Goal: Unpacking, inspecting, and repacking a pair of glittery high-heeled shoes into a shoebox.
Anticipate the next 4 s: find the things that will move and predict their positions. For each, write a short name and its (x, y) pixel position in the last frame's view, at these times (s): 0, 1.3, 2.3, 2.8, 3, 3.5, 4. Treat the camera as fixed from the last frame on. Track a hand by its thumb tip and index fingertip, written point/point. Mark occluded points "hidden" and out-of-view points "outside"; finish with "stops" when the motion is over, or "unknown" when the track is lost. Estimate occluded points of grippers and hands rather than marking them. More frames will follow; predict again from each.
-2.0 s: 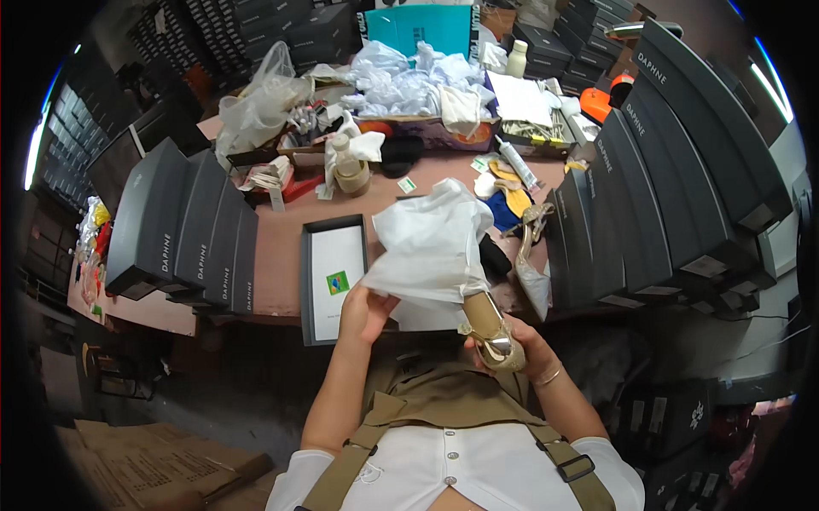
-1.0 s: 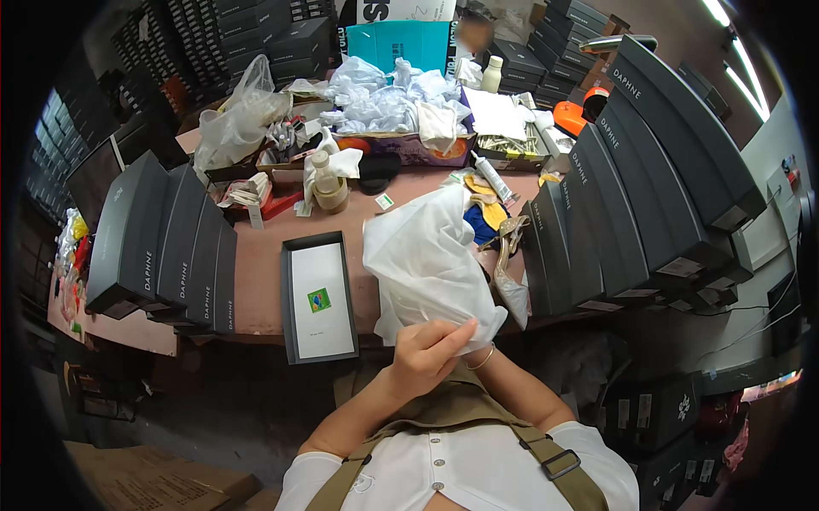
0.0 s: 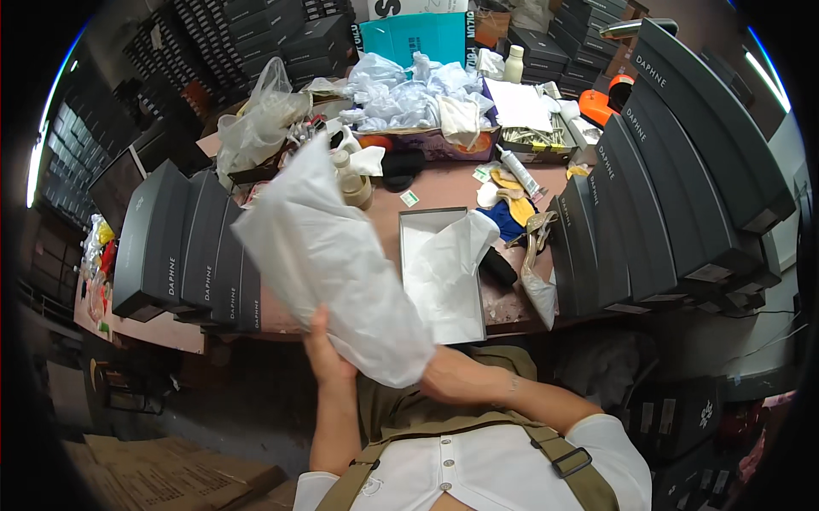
white fabric dust bag: (333, 262) (567, 275) (426, 290) (430, 291) (437, 295) (460, 302) (460, 302)
glittery gold high-heeled shoe: (539, 271) (539, 271) (539, 271) (539, 271) (539, 271) (535, 251) (418, 253)
white fabric dust bag: (454, 255) (441, 207) (460, 212) (459, 223) (453, 220) (326, 237) (448, 264)
left hand: (325, 311)/(319, 296) (421, 275)/(434, 265) (438, 256)/(443, 253) (432, 288)/(439, 275) (428, 253)/(425, 248) (277, 245)/(277, 236) (438, 288)/(430, 272)
right hand: (410, 376)/(396, 342) (571, 313)/(558, 294) (438, 310)/(444, 299) (446, 322)/(457, 297) (441, 324)/(451, 303) (525, 290)/(534, 273) (488, 324)/(484, 277)

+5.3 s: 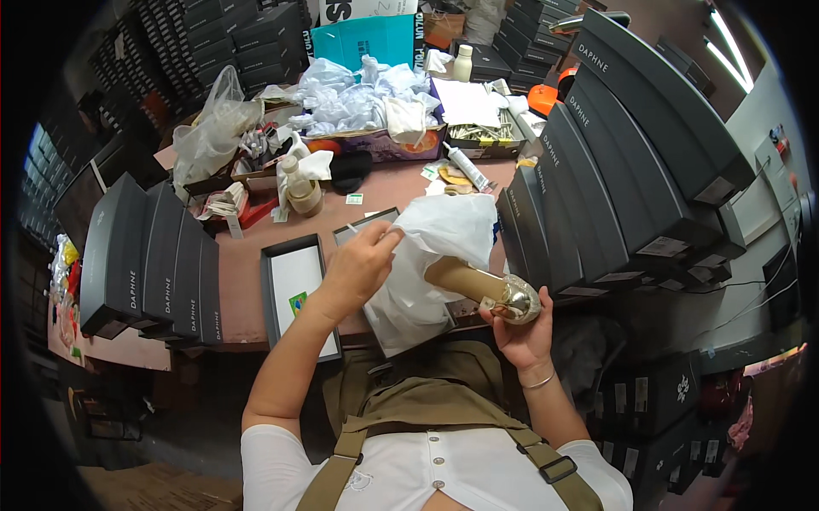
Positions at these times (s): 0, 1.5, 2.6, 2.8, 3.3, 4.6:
white fabric dust bag: (442, 236) (433, 293) (375, 263) (370, 266) (382, 277) hidden
dark gray shoebox base: (394, 287) (394, 287) (394, 287) (394, 287) (394, 287) (734, 256)
dark gray shoebox lid: (297, 296) (297, 296) (297, 296) (297, 296) (279, 269) (768, 184)
left hand: (388, 254)/(400, 235) (376, 277)/(356, 238) (388, 289)/(383, 278) (381, 288)/(377, 282) (297, 304)/(298, 306) (695, 292)/(692, 210)
right hand: (546, 284)/(502, 281) (473, 291)/(435, 284) (393, 265)/(377, 245) (390, 262)/(375, 251) (438, 272)/(438, 249) (668, 358)/(669, 304)

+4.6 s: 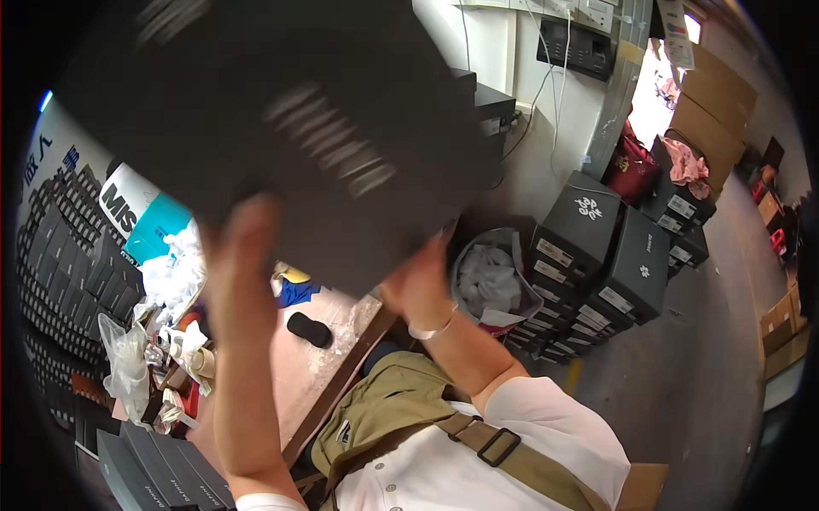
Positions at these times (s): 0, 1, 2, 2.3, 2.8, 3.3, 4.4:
dark gray shoebox base: (148, 495) (148, 495) (297, 394) (279, 378) (261, 385) stops
dark gray shoebox lid: (125, 495) (125, 495) (287, 382) (269, 365) (253, 440) (239, 441) (239, 441)
white fabric dust bag: hidden hidden hidden hidden (267, 401) (259, 379) (239, 361)

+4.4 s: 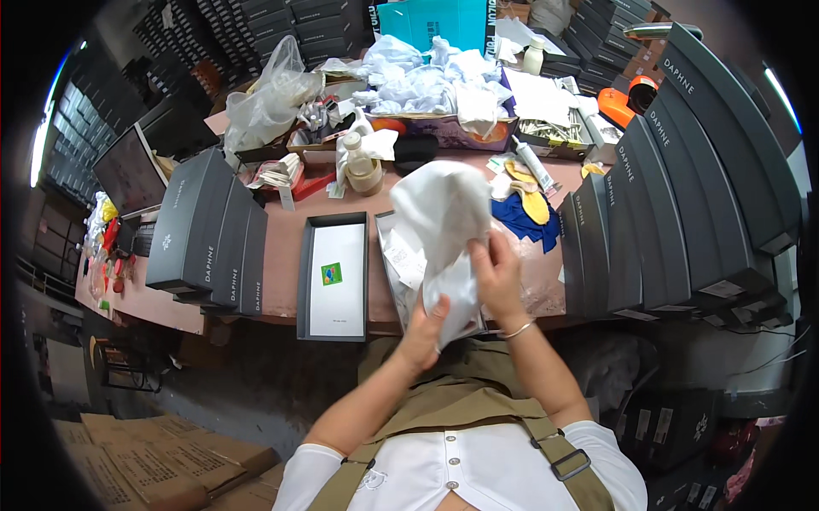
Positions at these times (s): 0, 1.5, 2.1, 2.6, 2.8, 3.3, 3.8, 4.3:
glittery gold high-heeled shoe: hidden (481, 254) (428, 288) (430, 350) (423, 348) (429, 346) (426, 346) (410, 351)
white fabric dust bag: (445, 243) (321, 256) (331, 272) stops
white tissue paper wrap: hidden (431, 212) (388, 238) (403, 284) (410, 284) (414, 281) (407, 279) (415, 287)
left hand: (437, 289)/(439, 272) (362, 302)/(355, 279) (343, 296)/(341, 282) (396, 313)/(418, 301) (400, 310)/(413, 297) (415, 324)/(414, 296) (412, 327)/(404, 296) (402, 315)/(392, 286)
right hand: (477, 244)/(478, 231) (525, 260)/(519, 248) (479, 318)/(472, 291) (421, 319)/(419, 312) (432, 316)/(432, 309) (432, 317)/(433, 308) (419, 312)/(422, 303) (442, 305)/(444, 303)

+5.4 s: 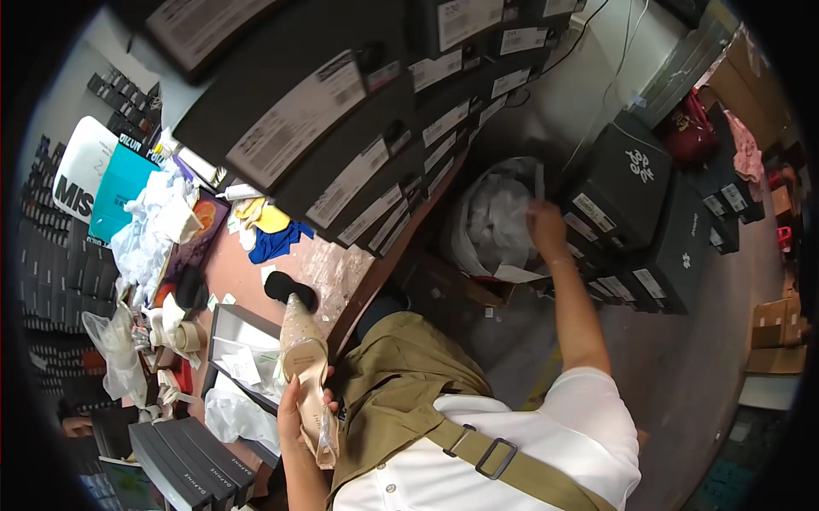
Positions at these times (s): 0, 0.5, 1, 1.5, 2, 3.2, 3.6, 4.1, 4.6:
glittery gold high-heeled shoe: (307, 377) (306, 365) (248, 396) (233, 429) (237, 462) (217, 476) (214, 480) (206, 422) (216, 428)
left hand: (292, 378)/(314, 366) (315, 360)/(331, 345) (270, 398)/(276, 367) (262, 421)/(259, 400) (280, 441)/(300, 426) (260, 427)/(253, 401) (255, 435)/(250, 405) (249, 436)/(258, 408) (249, 446)/(263, 421)
right hand: (525, 220)/(525, 215) (527, 230)/(525, 225) (276, 393)/(266, 370) (260, 413)/(257, 392) (265, 406)/(241, 383) (299, 460)/(282, 451) (299, 462)/(282, 453) (251, 372)/(250, 388) (260, 383)/(255, 388)

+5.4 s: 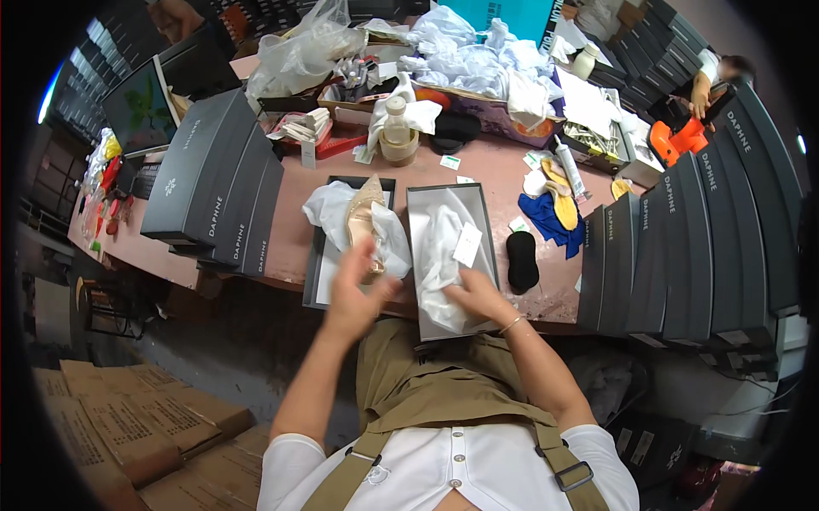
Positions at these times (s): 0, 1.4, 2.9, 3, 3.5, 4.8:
glittery gold high-heeled shoe: hidden hidden (558, 267) (511, 289) (457, 332) (428, 337)
white fabric dust bag: (445, 255) (400, 258) (476, 253) stops
white tissue paper wrap: hidden hidden (533, 214) (479, 231) (427, 253) (412, 272)
left hand: (396, 279)/(366, 237) (307, 257)/(333, 228) (443, 314)/(441, 299) (451, 276)/(464, 280) (416, 285)/(455, 275) (416, 290)/(459, 298)
right hand: (447, 289)/(450, 287) (454, 318)/(453, 292) (555, 318)/(572, 286) (513, 349)/(527, 304) (440, 281)/(437, 272) (448, 266)/(441, 262)

